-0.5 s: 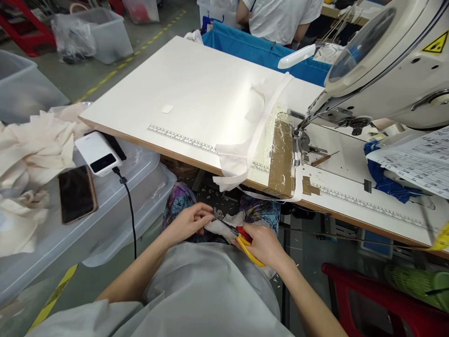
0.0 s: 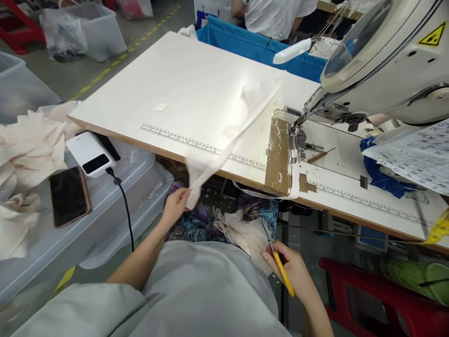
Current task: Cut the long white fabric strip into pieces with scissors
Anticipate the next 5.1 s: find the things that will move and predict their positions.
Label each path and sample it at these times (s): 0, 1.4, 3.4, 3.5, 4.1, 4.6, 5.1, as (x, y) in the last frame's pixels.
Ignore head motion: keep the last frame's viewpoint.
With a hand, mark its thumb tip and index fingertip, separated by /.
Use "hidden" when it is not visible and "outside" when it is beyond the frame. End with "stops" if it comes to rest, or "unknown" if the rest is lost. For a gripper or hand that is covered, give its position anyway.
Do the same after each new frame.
scissors with yellow and red handles: (276, 258) (244, 244) (213, 211) (219, 219) (282, 263) (293, 300) (248, 246)
long white fabric strip: (230, 140) (167, 146) (215, 149) (203, 155) (151, 138) (192, 146) (226, 155)
left hand: (191, 192)/(192, 199) (220, 221)/(215, 232) (214, 145)/(213, 152) (203, 152)/(201, 157) (129, 120)/(122, 125) (190, 191)/(189, 195) (214, 230)/(212, 235)
right hand: (261, 252)/(274, 262) (229, 246)/(247, 249) (198, 213)/(202, 203) (208, 213)/(213, 205) (262, 258)/(264, 258) (300, 306)/(295, 292) (234, 252)/(251, 250)

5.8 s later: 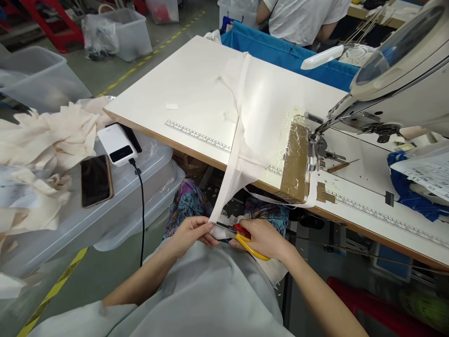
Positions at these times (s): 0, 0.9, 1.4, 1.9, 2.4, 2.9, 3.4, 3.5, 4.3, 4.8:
scissors with yellow and red handles: (243, 237) (239, 235) (253, 246) (256, 249) (266, 245) (257, 246) (255, 245) (254, 243) (258, 235) (360, 294)
long white fabric strip: (240, 154) (239, 155) (241, 139) (187, 132) (188, 137) (188, 140) (189, 141) (189, 141) (191, 137) (201, 147)
left hand: (217, 224)/(218, 231) (218, 224)/(216, 232) (216, 191)/(215, 182) (179, 214)/(180, 213) (235, 223)/(229, 230) (236, 221)/(231, 228) (235, 219)/(229, 226) (235, 219)/(228, 226) (247, 218)/(241, 223) (212, 104)/(211, 97)
right hand: (230, 240)/(246, 238) (228, 237)/(243, 235) (240, 244)/(258, 249) (242, 246)/(255, 251) (250, 245)/(264, 252) (242, 250)/(260, 251) (240, 245)/(259, 250) (240, 244)/(259, 250) (243, 230)/(249, 236) (327, 276)/(321, 279)

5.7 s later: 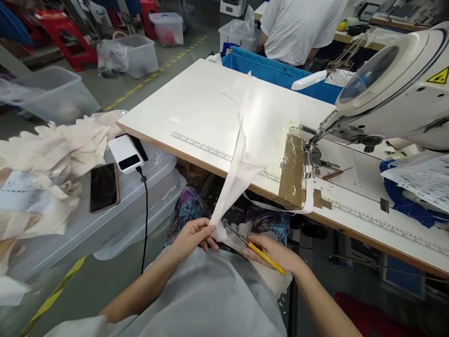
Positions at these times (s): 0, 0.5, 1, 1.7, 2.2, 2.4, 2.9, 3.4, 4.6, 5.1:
scissors with yellow and red handles: (253, 246) (243, 241) (239, 239) (265, 263) (267, 255) (265, 252) (254, 247) (254, 248) (284, 260) outside
long white fabric strip: (241, 159) (241, 161) (241, 161) (233, 156) (215, 157) (216, 157) (220, 155) (220, 156) (223, 164) (238, 165)
left hand: (218, 225)/(217, 232) (218, 226)/(215, 234) (218, 226)/(215, 235) (210, 192)/(212, 199) (226, 232)/(231, 225) (229, 231)/(225, 237) (231, 224)/(228, 235) (231, 223)/(226, 234) (239, 151)/(239, 141) unknown
right hand: (239, 253)/(257, 254) (229, 244)/(246, 243) (228, 242)/(244, 239) (250, 257)/(265, 265) (253, 254)/(266, 261) (249, 252)/(265, 258) (241, 253)/(259, 256) (238, 248)/(257, 253) (265, 246)/(266, 250) (401, 328)/(401, 332)

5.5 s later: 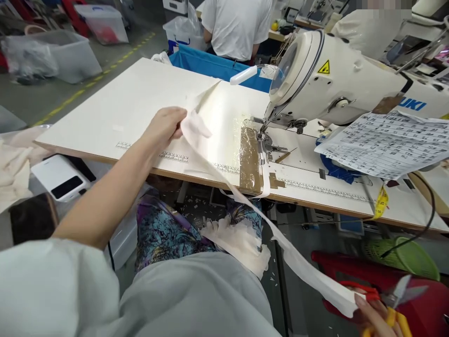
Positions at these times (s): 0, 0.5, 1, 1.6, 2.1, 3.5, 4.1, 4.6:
scissors with yellow and red handles: (388, 307) (266, 264) (227, 247) (224, 247) (223, 246) (238, 245) (231, 245) (230, 244)
long white fabric strip: (203, 152) (208, 162) (207, 165) (206, 167) (207, 165) (188, 162) stops
left hand: (188, 113)/(187, 127) (202, 232)/(200, 237) (196, 236)/(195, 244) (194, 235)/(193, 245) (192, 230)/(193, 230) (209, 230)/(207, 237) (204, 227)/(200, 239) (203, 226)/(200, 238)
right hand: (349, 292)/(355, 295) (253, 265)/(260, 270) (214, 257)/(233, 251) (210, 253)/(230, 250) (211, 252)/(230, 249) (223, 252)/(240, 252) (218, 252)/(235, 248) (215, 248)/(236, 248)

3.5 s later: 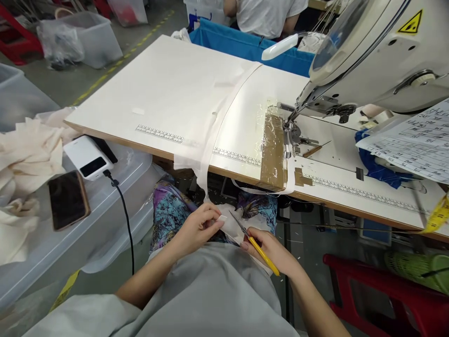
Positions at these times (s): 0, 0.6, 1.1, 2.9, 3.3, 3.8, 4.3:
scissors with yellow and red handles: (253, 241) (245, 240) (244, 239) hidden (243, 246) (240, 241) (235, 237)
long white fabric strip: (206, 150) (206, 151) (206, 151) (232, 153) (232, 157) stops
left hand: (225, 222)/(221, 228) (220, 218)/(214, 229) (219, 218)/(214, 229) (212, 216)/(210, 222) (213, 228)/(210, 234) stops
right hand: (237, 246)/(254, 248) (231, 244)/(249, 243) (229, 241)/(250, 243) unknown

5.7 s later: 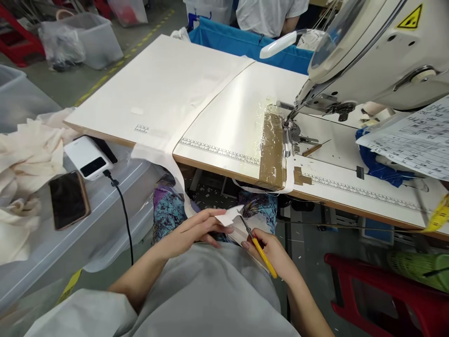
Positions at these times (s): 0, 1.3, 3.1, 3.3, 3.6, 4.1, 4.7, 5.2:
scissors with yellow and red handles: (256, 242) (243, 235) hidden (306, 276) (246, 243) (238, 238) (233, 235) (246, 244)
long white fabric strip: (170, 147) (180, 149) (197, 169) (221, 152) (224, 153) (223, 154) (222, 153) (228, 144)
left hand: (217, 223)/(227, 218) (218, 217)/(216, 226) (196, 174)/(196, 179) (210, 215)/(208, 223) (211, 224)/(210, 231) (211, 220)/(209, 229) (210, 221)/(207, 231) (209, 189)/(209, 182)
right hand: (240, 242)/(255, 248) (229, 238)/(247, 239) unknown

